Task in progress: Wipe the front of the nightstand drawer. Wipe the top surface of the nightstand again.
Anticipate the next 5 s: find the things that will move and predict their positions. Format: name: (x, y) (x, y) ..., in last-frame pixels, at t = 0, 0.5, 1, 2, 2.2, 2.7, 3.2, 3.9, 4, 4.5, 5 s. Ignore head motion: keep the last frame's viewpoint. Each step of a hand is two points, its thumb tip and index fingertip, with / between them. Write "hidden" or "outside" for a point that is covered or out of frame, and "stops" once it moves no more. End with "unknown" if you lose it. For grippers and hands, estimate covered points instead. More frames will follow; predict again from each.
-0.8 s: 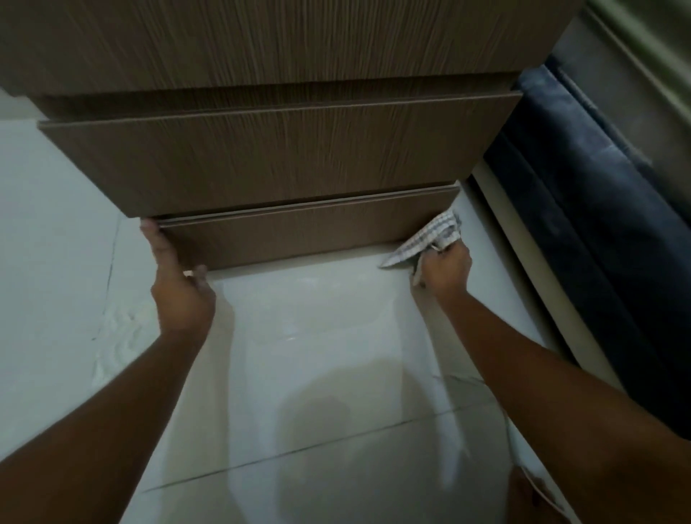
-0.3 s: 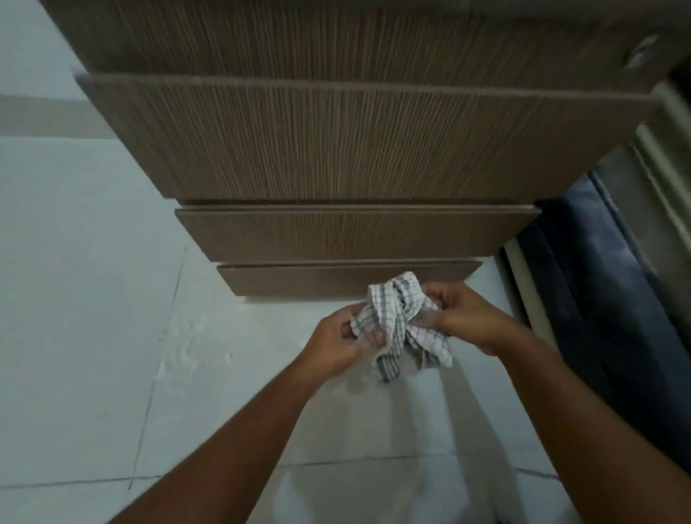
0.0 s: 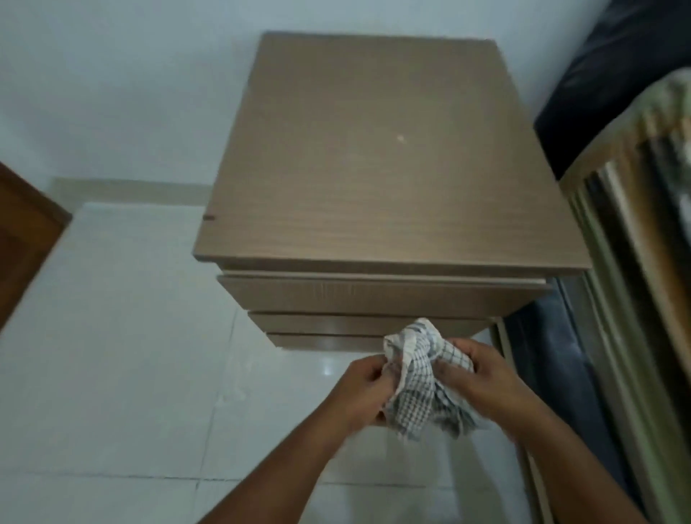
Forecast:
white checkered cloth: (423, 376) (415, 185) (313, 12) (279, 73) (276, 103) (269, 205) (245, 158) (250, 44) (243, 58) (217, 156) (213, 272)
left hand: (409, 352)/(419, 372) (393, 182)/(409, 172) (210, 116)/(246, 116) (192, 127)/(246, 142) (191, 127)/(248, 144) (189, 124)/(253, 145) (186, 110)/(251, 132) (186, 127)/(246, 136) (184, 125)/(246, 136) (158, 139)/(237, 158) (115, 190)/(219, 211)
right hand: (425, 358)/(422, 351) (414, 144)/(404, 149) (321, 31)/(329, 7) (272, 92)/(260, 81) (273, 127)/(259, 114) (280, 240)/(250, 215) (269, 154)/(242, 121) (245, 52)/(245, 51) (242, 72)/(235, 71) (219, 184)/(198, 169) (241, 302)/(208, 275)

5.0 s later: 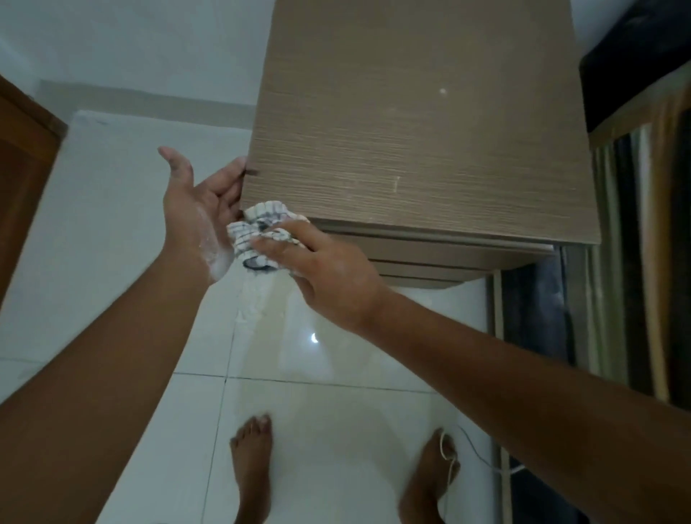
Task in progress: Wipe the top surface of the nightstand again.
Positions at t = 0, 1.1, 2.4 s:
white checkered cloth: (266, 236) (269, 227) (575, 150)
left hand: (169, 149)/(259, 167) (185, 125)/(272, 151) (540, 211)/(563, 159)
right hand: (291, 263)/(262, 238) (293, 246)/(268, 217) (570, 216)/(590, 161)

